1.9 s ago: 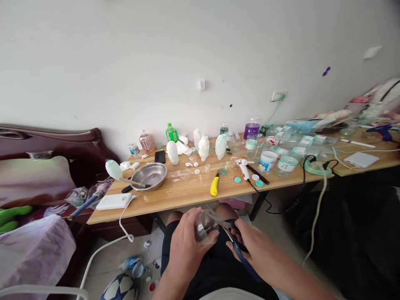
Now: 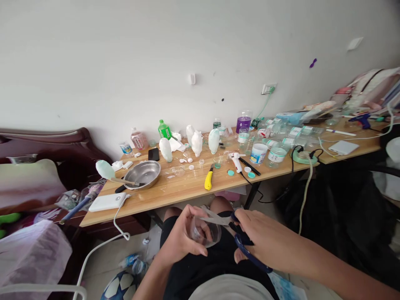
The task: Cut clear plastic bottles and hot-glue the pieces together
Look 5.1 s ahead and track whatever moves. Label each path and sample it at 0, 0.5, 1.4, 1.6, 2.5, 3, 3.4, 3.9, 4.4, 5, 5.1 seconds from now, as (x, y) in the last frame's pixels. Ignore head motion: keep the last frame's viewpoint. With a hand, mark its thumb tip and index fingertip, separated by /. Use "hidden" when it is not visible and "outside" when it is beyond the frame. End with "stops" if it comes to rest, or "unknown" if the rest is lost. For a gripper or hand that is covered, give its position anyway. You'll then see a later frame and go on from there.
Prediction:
blue-handled scissors: (234, 229) (236, 226) (232, 226) (232, 222) (234, 222) (235, 223) (228, 216) (220, 214) (223, 216) (221, 215) (219, 215)
clear plastic bottle piece: (205, 230) (203, 226) (201, 231) (201, 220) (203, 221) (200, 219) (194, 212) (192, 211) (193, 213) (188, 209) (189, 208)
left hand: (207, 257)/(200, 219) (200, 239)/(207, 215) (191, 220)/(215, 229) (186, 218)/(199, 201) (217, 231)/(200, 209) (208, 235)/(194, 210) (195, 224)/(193, 201) (205, 220)/(185, 197) (203, 217)/(189, 197) (192, 211)/(178, 196) (192, 211)/(179, 198)
right hand: (238, 249)/(243, 234) (243, 241)/(245, 232) (235, 244)/(242, 232) (232, 235)/(241, 228) (240, 235)/(244, 227) (239, 241)/(243, 229) (236, 233)/(237, 224) (221, 232)/(226, 220) (225, 233)/(231, 223) (228, 230)/(228, 222) (228, 230)/(227, 223)

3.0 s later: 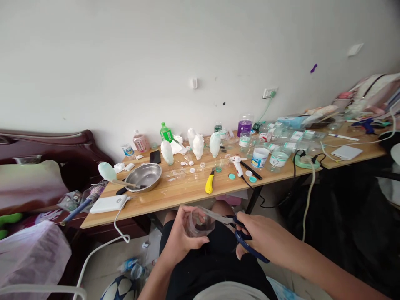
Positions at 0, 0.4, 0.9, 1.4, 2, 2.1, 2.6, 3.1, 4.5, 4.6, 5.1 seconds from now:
blue-handled scissors: (236, 228) (228, 220) (221, 219) (224, 220) (222, 219) (220, 219) (221, 221) (223, 220) (233, 226) (233, 225) (233, 230)
clear plastic bottle piece: (200, 223) (194, 215) (193, 215) (194, 216) (189, 213) (190, 211) (194, 215) (196, 215) (205, 228) (204, 228) (205, 232)
left hand: (208, 240)/(195, 214) (196, 228)/(193, 205) (206, 224)/(185, 201) (203, 221)/(189, 200) (192, 215)/(179, 199) (193, 215)/(180, 201) (195, 216)/(184, 205) (201, 219)/(187, 205) (221, 248)/(207, 215) (220, 250)/(208, 219) (218, 260)/(211, 226)
right hand: (240, 247)/(244, 234) (237, 238)/(238, 229) (221, 237)/(227, 225) (226, 238)/(232, 227) (229, 235)/(228, 226) (229, 235)/(227, 228) (220, 236)/(227, 226) (224, 235)/(228, 228) (237, 250)/(240, 229) (235, 246)/(241, 229) (234, 252)/(241, 232)

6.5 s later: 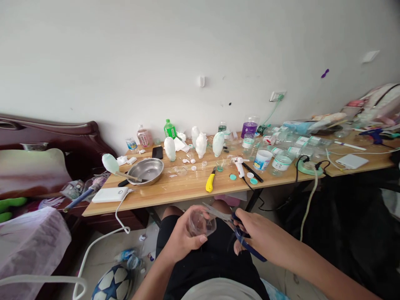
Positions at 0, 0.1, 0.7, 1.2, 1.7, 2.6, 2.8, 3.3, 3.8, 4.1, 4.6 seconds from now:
clear plastic bottle piece: (202, 223) (204, 224) (203, 221) (201, 221) (198, 221) (199, 223) (203, 226) (200, 217) (200, 217) (200, 218) (196, 218)
left hand: (208, 240)/(208, 213) (209, 239)/(210, 213) (201, 240)/(206, 211) (213, 245)/(203, 213) (205, 236)/(203, 208) (198, 234)/(204, 207) (201, 235)/(211, 214) (204, 237)/(202, 207) (211, 238)/(199, 210) (205, 232)/(203, 204) (192, 232)/(195, 208)
right hand: (241, 241)/(243, 231) (238, 246)/(241, 232) (235, 245)/(243, 231) (246, 241)/(245, 235) (230, 247)/(240, 232) (239, 241)/(242, 232) (232, 244)/(236, 231) (237, 235)/(238, 228) (240, 236)/(241, 228) (233, 242)/(238, 228) (239, 241)/(240, 233)

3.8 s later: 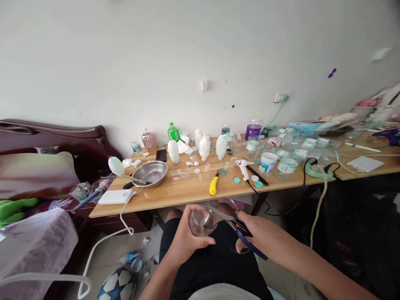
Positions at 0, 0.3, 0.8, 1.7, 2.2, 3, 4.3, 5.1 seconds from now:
blue-handled scissors: (237, 226) (236, 227) (236, 229) (235, 233) (234, 224) (233, 227) (222, 222) (224, 231)
clear plastic bottle piece: (203, 221) (203, 221) (198, 222) (203, 227) (199, 218) (204, 223) (157, 204) (157, 213)
left hand: (214, 243)/(202, 213) (208, 236)/(206, 208) (195, 235)/(198, 212) (192, 224)/(211, 217) (200, 237)/(200, 207) (210, 239)/(205, 205) (163, 207)/(147, 191) (165, 211)/(147, 193)
right hand: (244, 242)/(245, 233) (237, 247)/(242, 233) (244, 246)/(244, 238) (243, 249)/(243, 237) (240, 236)/(243, 230) (236, 240)/(240, 231) (221, 235)/(224, 226) unknown

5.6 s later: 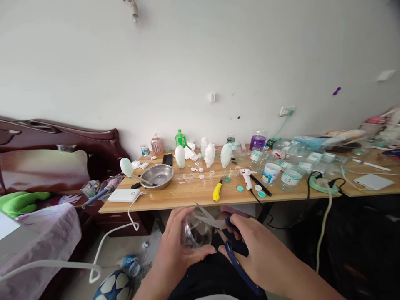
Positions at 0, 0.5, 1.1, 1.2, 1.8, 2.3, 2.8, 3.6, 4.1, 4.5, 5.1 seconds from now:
blue-handled scissors: (227, 236) (230, 235) (232, 235) (233, 236) (237, 239) (237, 233) (233, 236) (239, 235) (239, 235) (249, 243) (246, 240)
clear plastic bottle piece: (197, 231) (194, 228) (196, 229) (197, 229) (207, 235) (199, 218) (202, 222) (205, 226) (223, 249) (202, 227) (205, 227)
left hand: (210, 246)/(193, 210) (212, 248)/(192, 210) (208, 251)/(190, 200) (209, 251)/(192, 202) (215, 261)/(204, 221) (197, 224)/(193, 198) (214, 228)/(196, 206) (221, 239)/(202, 213) (242, 285)/(220, 230) (217, 244)/(201, 214) (215, 246)/(204, 213)
right hand: (226, 245)/(231, 238) (227, 240)/(239, 242) (232, 243)/(238, 239) (231, 243)/(239, 239) (238, 258)/(243, 245) (241, 253)/(247, 241) (229, 247)/(242, 246) (240, 254)/(245, 241) (241, 242)/(246, 239) (251, 264)/(251, 248) (238, 247)/(256, 252)

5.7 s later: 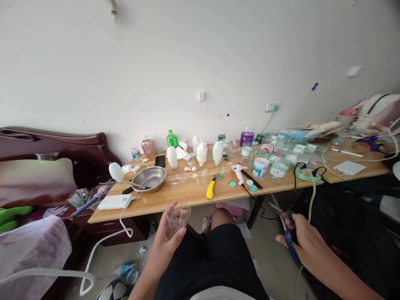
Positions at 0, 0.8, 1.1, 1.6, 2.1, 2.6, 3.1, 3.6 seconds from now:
blue-handled scissors: (287, 227) (220, 248) (218, 251) (218, 253) (219, 259) (224, 256) stops
clear plastic bottle piece: (177, 218) (184, 226) (187, 228) (188, 233) (188, 231) (192, 235) (193, 228) (195, 236)
left hand: (183, 228)/(176, 204) (185, 231)/(174, 216) (188, 232)/(176, 214) (188, 232)/(178, 222) (189, 229)/(174, 217) (189, 231)/(184, 218) (194, 232)/(176, 217) (190, 233)/(192, 224)
right hand: (275, 234)/(283, 231) (221, 267)/(226, 265) (219, 260)/(225, 264) (218, 264)/(226, 269) (219, 269)/(229, 275) (224, 268)/(232, 272) (223, 269)/(231, 274) (220, 267)/(229, 272)

